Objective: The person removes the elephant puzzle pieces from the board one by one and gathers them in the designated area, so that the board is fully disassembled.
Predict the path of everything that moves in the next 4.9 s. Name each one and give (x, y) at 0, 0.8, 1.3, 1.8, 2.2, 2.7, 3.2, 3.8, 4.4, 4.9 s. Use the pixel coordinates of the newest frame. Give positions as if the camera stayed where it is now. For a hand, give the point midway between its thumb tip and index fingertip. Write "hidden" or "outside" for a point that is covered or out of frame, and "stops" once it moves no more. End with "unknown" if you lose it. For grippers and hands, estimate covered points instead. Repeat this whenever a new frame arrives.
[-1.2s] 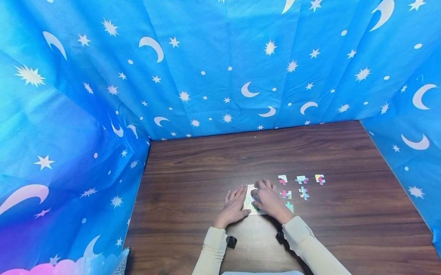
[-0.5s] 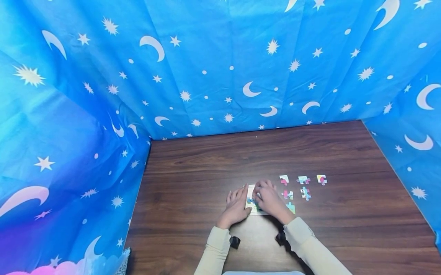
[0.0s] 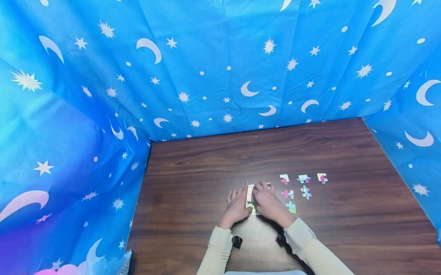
light blue puzzle piece: (254, 201) (256, 202) (303, 193) (322, 193) stops
blue and green puzzle piece: hidden hidden (263, 208) (263, 208) (263, 208) (263, 208) (263, 208) (261, 208) (277, 203) (300, 204)
right hand: (259, 202) (262, 200) (308, 192) (329, 191) (329, 187) (300, 190) (266, 207) (268, 206) (285, 202) (309, 204)

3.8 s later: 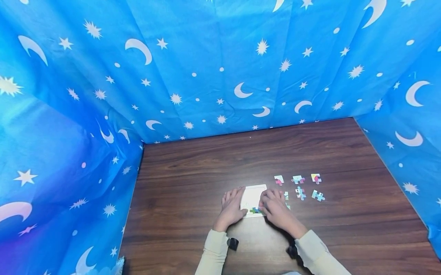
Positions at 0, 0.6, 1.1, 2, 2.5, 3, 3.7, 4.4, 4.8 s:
blue and green puzzle piece: (256, 210) (272, 205) (294, 205) (304, 211) stops
right hand: (263, 208) (280, 203) (304, 205) (312, 207) (305, 210) (290, 204) (252, 205) (251, 205) (255, 204)

